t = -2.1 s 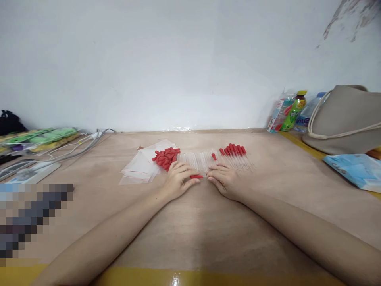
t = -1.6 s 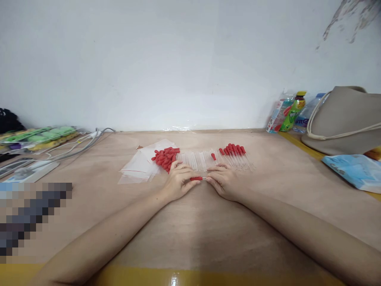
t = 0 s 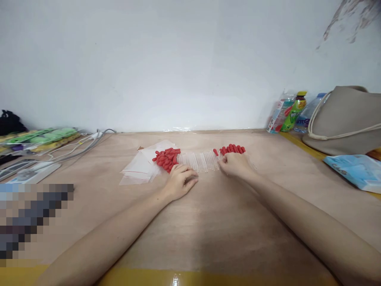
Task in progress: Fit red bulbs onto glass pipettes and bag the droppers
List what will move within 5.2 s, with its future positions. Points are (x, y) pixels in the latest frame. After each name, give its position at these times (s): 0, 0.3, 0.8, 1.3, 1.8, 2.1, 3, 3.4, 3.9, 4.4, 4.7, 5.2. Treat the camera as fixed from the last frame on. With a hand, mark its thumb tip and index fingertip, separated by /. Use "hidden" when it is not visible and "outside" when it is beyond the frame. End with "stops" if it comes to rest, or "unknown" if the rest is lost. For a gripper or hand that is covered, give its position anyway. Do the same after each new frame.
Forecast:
glass dropper with red bulb: (218, 156) (228, 151) hidden hidden hidden hidden hidden hidden hidden hidden hidden hidden
red rubber bulb: hidden hidden hidden hidden (181, 154) (195, 181) (197, 176) (199, 181) (199, 183) (199, 185) (202, 171) (217, 146)
clear glass pipette: hidden hidden hidden hidden (213, 167) (217, 172) (210, 176) (210, 180) (211, 182) (211, 185) (214, 173) (222, 153)
left hand: (197, 180)/(198, 176) (197, 180)/(199, 177) (196, 178)/(197, 176) (178, 161)/(173, 160) (179, 159)/(178, 158) (192, 184)/(193, 182) (200, 178)/(200, 177) (201, 181)/(203, 182) (203, 186)/(203, 184) (204, 187)/(204, 184) (202, 184)/(203, 168) (200, 184)/(202, 171)
right hand: (220, 159)/(226, 167) (229, 151)/(233, 159) (223, 156)/(226, 160) (224, 155)/(227, 159) (218, 169)/(217, 169) (225, 176)/(220, 174) (215, 179)/(211, 179) (215, 182)/(210, 181) (215, 183)/(211, 183) (211, 183)/(211, 186) (214, 173)/(215, 176) (222, 151)/(224, 157)

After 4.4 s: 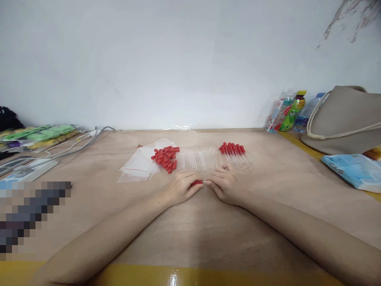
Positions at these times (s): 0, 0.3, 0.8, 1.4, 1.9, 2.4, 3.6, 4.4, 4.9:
red rubber bulb: (198, 183) (201, 169) (215, 145) (217, 149) stops
clear glass pipette: (209, 183) (213, 172) (221, 151) (221, 156) hidden hidden (222, 159) stops
red rubber bulb: hidden hidden hidden hidden hidden (176, 163) (198, 180) (196, 178) (199, 182)
clear glass pipette: hidden hidden hidden hidden hidden (217, 155) (213, 173) (209, 179) (210, 181)
left hand: (202, 185)/(202, 182) (201, 182)/(201, 167) (198, 182)/(201, 169) (199, 182)/(203, 174) (178, 164)/(173, 163) (175, 166)/(172, 163) (202, 185)/(196, 182) (199, 179)/(201, 180) (202, 185)/(203, 184)
right hand: (209, 181)/(209, 185) (213, 172)/(214, 174) (221, 150)/(222, 156) (220, 150)/(224, 153) (219, 156)/(221, 161) (218, 152)/(221, 159) (217, 175)/(215, 175) (215, 181)/(209, 180) (214, 182)/(210, 182)

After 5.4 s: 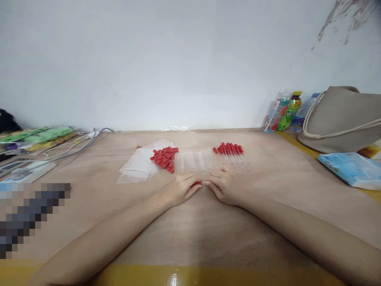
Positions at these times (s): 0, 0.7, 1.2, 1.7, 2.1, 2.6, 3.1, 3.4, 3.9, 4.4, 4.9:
red rubber bulb: (198, 183) (215, 148) (217, 147) hidden hidden hidden hidden hidden hidden hidden hidden
clear glass pipette: (208, 183) (221, 154) hidden hidden hidden hidden hidden hidden hidden hidden hidden
red rubber bulb: hidden hidden hidden hidden hidden (178, 159) (195, 180) (196, 176) (195, 173) (199, 183) (197, 184)
clear glass pipette: hidden hidden hidden hidden hidden (212, 161) (213, 171) (209, 175) (208, 174) (210, 182) (210, 183)
left hand: (200, 186)/(202, 184) (195, 180)/(198, 177) (195, 180)/(197, 180) (186, 169)/(184, 167) (173, 164)/(168, 167) (175, 161)/(175, 163) (193, 183)/(198, 177) (198, 177)/(199, 178) (196, 175)/(198, 174) (200, 185)/(204, 185) (202, 188)/(202, 185)
right hand: (208, 182)/(209, 186) (221, 152)/(224, 161) (216, 151)/(223, 158) (215, 157)/(218, 162) (216, 156)/(218, 162) (219, 166)/(218, 167) (220, 175)/(218, 175) (218, 178)/(212, 177) (216, 178)/(212, 177) (214, 182)/(210, 182) (214, 184)/(212, 186)

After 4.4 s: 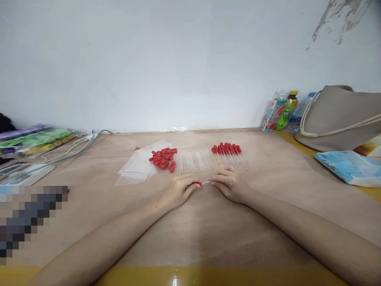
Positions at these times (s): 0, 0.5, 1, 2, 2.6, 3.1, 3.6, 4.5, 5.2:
red rubber bulb: (198, 184) (196, 184) (197, 185) (217, 145) hidden hidden hidden hidden hidden
clear glass pipette: (209, 182) (209, 184) (207, 185) (221, 152) hidden hidden hidden hidden hidden
red rubber bulb: hidden hidden hidden hidden (173, 165) (174, 163) (195, 183) (196, 176) (198, 183)
clear glass pipette: hidden hidden hidden hidden hidden (212, 160) (212, 174) (209, 177) (210, 182)
left hand: (199, 185)/(202, 185) (201, 188)/(201, 186) (201, 189)/(203, 186) (197, 184)/(197, 184) (176, 166)/(170, 166) (174, 164)/(172, 168) (197, 184)/(197, 183) (198, 179)/(199, 177) (201, 185)/(203, 185)
right hand: (213, 182)/(208, 182) (212, 184)/(211, 186) (207, 184)/(210, 190) (218, 151)/(222, 157) (213, 155)/(216, 159) (217, 164)/(218, 168) (222, 178)/(215, 174) (219, 179)/(213, 179) (216, 182)/(211, 182)

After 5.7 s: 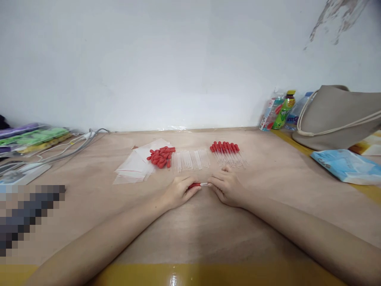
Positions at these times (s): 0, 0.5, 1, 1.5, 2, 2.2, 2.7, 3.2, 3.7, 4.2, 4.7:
red rubber bulb: (195, 185) (196, 184) (209, 146) stops
clear glass pipette: (207, 184) (207, 184) (215, 153) (212, 155) stops
red rubber bulb: hidden hidden hidden hidden hidden hidden (179, 162) (194, 179) (194, 175) (197, 182) (196, 186)
clear glass pipette: hidden hidden hidden hidden (206, 158) (206, 149) (214, 167) (213, 175) (207, 177) (208, 181) (207, 185)
left hand: (200, 187)/(200, 186) (199, 186)/(201, 185) (198, 184)/(200, 185) (198, 184)/(199, 184) (182, 169)/(181, 168) (170, 163)/(167, 163) (176, 165)/(177, 164) (200, 182)/(197, 179) (197, 177)/(197, 178) (200, 184)/(202, 184) (200, 188)/(203, 186)
right hand: (211, 183)/(210, 186) (208, 184)/(210, 189) (215, 154)/(217, 161) (210, 151)/(213, 157) (207, 154)/(210, 160) (209, 152)/(211, 155) (220, 170)/(219, 172) (217, 177)/(215, 177) (213, 180)/(210, 180) (212, 181)/(207, 181) (207, 184)/(210, 188)

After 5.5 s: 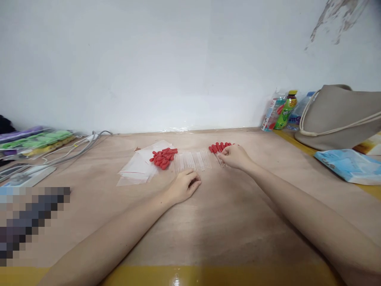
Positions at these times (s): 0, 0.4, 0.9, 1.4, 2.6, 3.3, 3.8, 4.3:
red rubber bulb: hidden hidden hidden hidden (173, 159) (197, 177) (198, 180) (198, 183)
clear glass pipette: hidden hidden hidden (208, 155) (217, 168) (209, 177) (211, 180) (210, 183)
left hand: (199, 182)/(199, 184) (199, 183)/(199, 184) (199, 183)/(199, 184) (194, 177)/(193, 177) (170, 158)/(169, 161) (200, 178)/(200, 179) (201, 180)/(202, 181) (203, 185)/(203, 184)
right hand: (219, 156)/(223, 163) (214, 152)/(217, 155) (209, 153)/(214, 157) (210, 155)/(213, 159) (222, 171)/(219, 171) (215, 180)/(213, 181) (215, 182)/(212, 183) (214, 182)/(210, 183)

